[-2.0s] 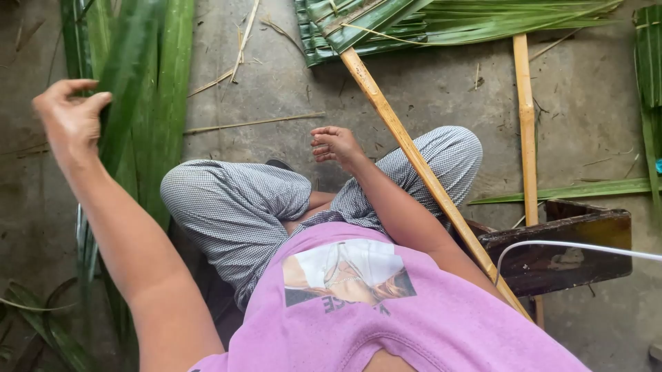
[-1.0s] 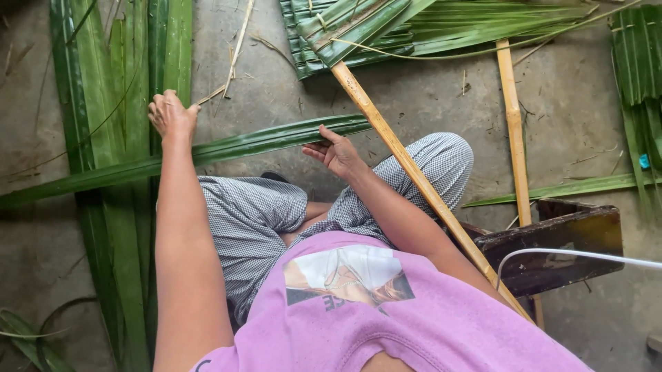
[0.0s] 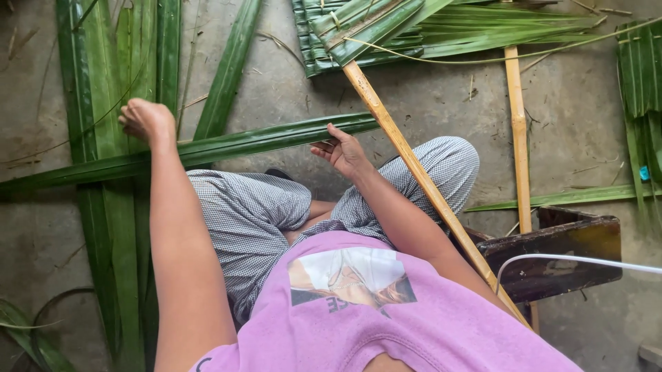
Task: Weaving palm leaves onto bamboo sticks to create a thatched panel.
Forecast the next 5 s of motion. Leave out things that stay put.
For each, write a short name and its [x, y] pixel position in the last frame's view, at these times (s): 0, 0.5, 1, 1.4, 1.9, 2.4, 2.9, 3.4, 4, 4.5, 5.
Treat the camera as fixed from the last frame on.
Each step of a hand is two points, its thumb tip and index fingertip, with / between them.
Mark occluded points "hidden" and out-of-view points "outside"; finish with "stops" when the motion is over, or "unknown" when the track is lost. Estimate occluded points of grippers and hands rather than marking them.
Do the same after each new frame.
dark green palm leaf: [188, 154] [194, 153] [188, 156] [186, 158] [189, 157] [190, 156] [191, 152] [195, 152] [189, 139] [178, 169] [165, 172]
light green palm leaf: [106, 109] [122, 109] [134, 101] [160, 97] [168, 80] stops
dark green palm leaf: hidden hidden hidden hidden hidden hidden hidden [88, 135] [131, 64] [38, 45] [133, 95]
left hand: [149, 109]/[149, 106] [167, 122]/[157, 118] [141, 123]/[121, 125] [160, 117]/[149, 114] [129, 92]/[112, 75] [91, 75]/[100, 83] [126, 112]/[124, 102] [126, 123]/[128, 126] [106, 82]/[106, 73] outside [113, 85]/[126, 67]
right hand: [330, 123]/[326, 130] [330, 123]/[327, 130] [330, 122]/[326, 130] [329, 122]/[325, 130] [329, 126]/[322, 130] [329, 125]/[322, 129] [330, 123]/[322, 127] [329, 125]/[322, 128] [327, 125]/[319, 127] [318, 127]/[311, 129] [272, 132]/[262, 134]

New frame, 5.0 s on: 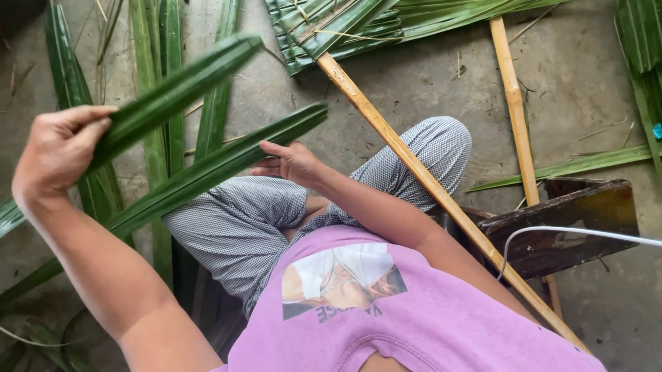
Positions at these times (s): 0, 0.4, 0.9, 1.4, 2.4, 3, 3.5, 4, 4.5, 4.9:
dark green palm leaf: [165, 198] [177, 172] [229, 138] [269, 128] [249, 139] [322, 90] [330, 86] [333, 83] stops
dark green palm leaf: [124, 129] [183, 131] [248, 102] [242, 117] [250, 108] [315, 72] [321, 69] stops
thatched leaf panel on bamboo stick: [327, 62] [327, 62] [327, 62] [327, 62] [327, 62] [336, 35] [334, 40] [335, 40] [334, 43] [329, 42]
left hand: [104, 123]/[114, 104] [169, 126]/[180, 111] [249, 97]/[263, 87] [293, 75]/[302, 62] [335, 96]/[316, 61] [333, 110]/[318, 70] stops
right hand: [265, 146]/[256, 148] [274, 123]/[265, 128] [333, 90]/[326, 101] [374, 68]/[366, 78] [371, 51]/[367, 55] [376, 46]/[372, 48] [374, 43]/[371, 48] [349, 61]/[341, 70] [336, 66]/[333, 71] [336, 67]/[332, 68]

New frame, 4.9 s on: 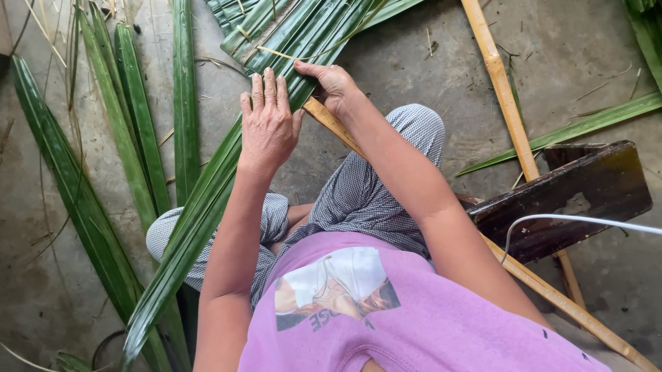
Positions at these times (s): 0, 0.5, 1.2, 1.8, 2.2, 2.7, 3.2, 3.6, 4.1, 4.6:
dark green palm leaf: [298, 83] [286, 97] [311, 58] [318, 51] [322, 49] [318, 54] [313, 57] [313, 57] [313, 55] [318, 57]
dark green palm leaf: [283, 67] [271, 82] [291, 49] [298, 44] [301, 42] [296, 45] [293, 47] [293, 46] [293, 46] [300, 47]
left hand: [301, 111]/[276, 77] [266, 119]/[254, 93] [286, 79]/[278, 107] [280, 72]/[284, 80] [275, 76]/[277, 76] [277, 77]/[279, 78] [278, 75]/[281, 75] stops
right hand: [298, 67]/[296, 67] [298, 63]/[300, 65] [298, 67]/[298, 66] [298, 66]/[308, 80] [314, 61]/[308, 74] [325, 28]/[319, 31] [317, 29]/[318, 34] [319, 32]/[318, 31] [317, 16]/[323, 25] [327, 25]/[329, 29]

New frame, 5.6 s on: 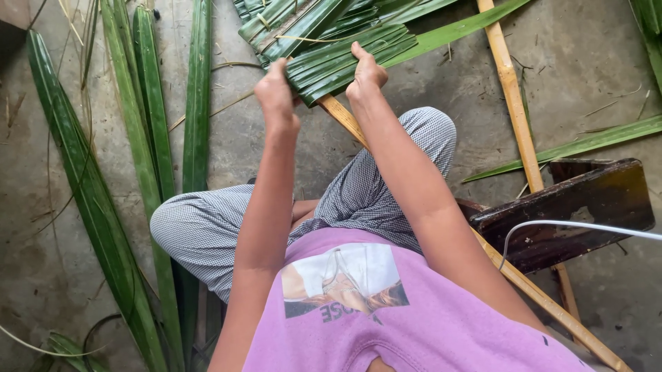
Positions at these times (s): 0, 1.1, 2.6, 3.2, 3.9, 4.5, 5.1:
dark green palm leaf: [341, 70] [339, 72] [334, 74] [333, 65] [331, 53] [338, 69] [337, 61]
dark green palm leaf: [333, 56] [331, 57] [328, 61] [322, 50] [316, 41] [329, 55] [327, 47]
left hand: [276, 62]/[286, 71] [253, 71]/[292, 57] [254, 32]/[258, 17] [256, 40]/[257, 18] [259, 44]/[261, 22] [257, 24]/[258, 13] [266, 19]/[273, 12]
right hand: [359, 46]/[360, 53] [357, 45]/[357, 52] [354, 54]/[356, 60] [356, 34]/[357, 42] [349, 19]/[351, 25] [359, 43]/[357, 53] [355, 31]/[357, 40]

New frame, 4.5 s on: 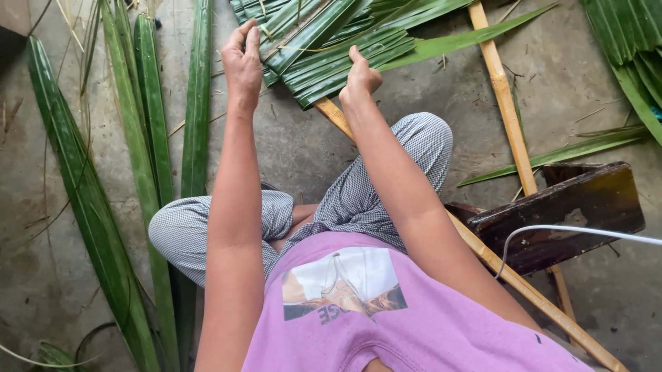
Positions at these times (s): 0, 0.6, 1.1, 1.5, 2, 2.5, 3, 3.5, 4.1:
dark green palm leaf: [336, 74] [336, 66] [332, 67] [332, 65] [330, 56] [331, 53] [331, 54] [336, 57] [338, 58]
dark green palm leaf: [328, 60] [326, 53] [321, 54] [322, 52] [314, 42] [316, 40] [316, 43] [323, 44] [324, 44]
thatched leaf panel on bamboo stick: [283, 51] [285, 49] [284, 48] [284, 48] [286, 46] [287, 43] [288, 44] [296, 44] [295, 47]
left hand: [257, 30]/[257, 20] [266, 25]/[272, 18] [266, 25]/[273, 17] [268, 25]/[275, 18] [268, 27]/[275, 20] [269, 26]/[276, 20] [247, 37]/[235, 26] [291, 69]/[300, 77] [293, 63]/[303, 71]
right hand: [358, 48]/[355, 58] [353, 36]/[355, 46] [353, 36]/[353, 42] [353, 36]/[354, 43] [344, 22]/[345, 35] [344, 21]/[345, 34] [345, 20]/[348, 35] [348, 21]/[348, 28] [346, 23]/[342, 41]

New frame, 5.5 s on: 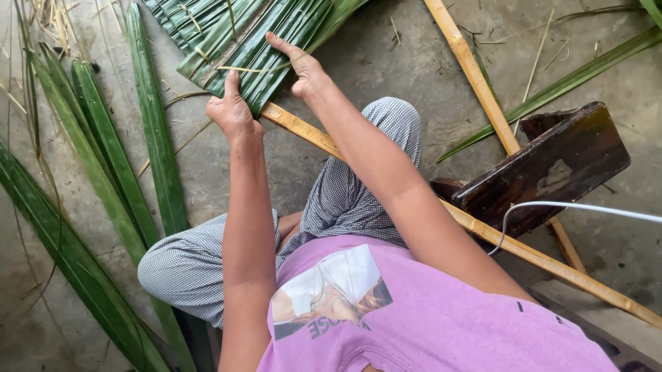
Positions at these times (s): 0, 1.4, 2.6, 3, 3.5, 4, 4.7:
dark green palm leaf: [274, 67] [273, 52] [271, 56] [268, 54] [269, 60] [273, 62] [275, 63]
dark green palm leaf: [257, 57] [256, 43] [253, 47] [249, 44] [250, 50] [254, 52] [255, 53]
thin pale binding strip: [290, 62] [275, 63] [317, 82] [307, 65] [321, 98] [306, 76] [384, 151]
left hand: [229, 73]/[229, 87] [224, 33]/[220, 29] [184, 52]/[185, 58] [200, 74]/[200, 82] [205, 81]/[205, 89] [210, 83]/[211, 89] [217, 84]/[217, 93]
right hand: [269, 38]/[272, 45] [246, 75]/[247, 75] [247, 72]/[248, 72] [248, 73]/[250, 74] [249, 80]/[249, 79] [249, 80]/[250, 80] [241, 81]/[256, 83]

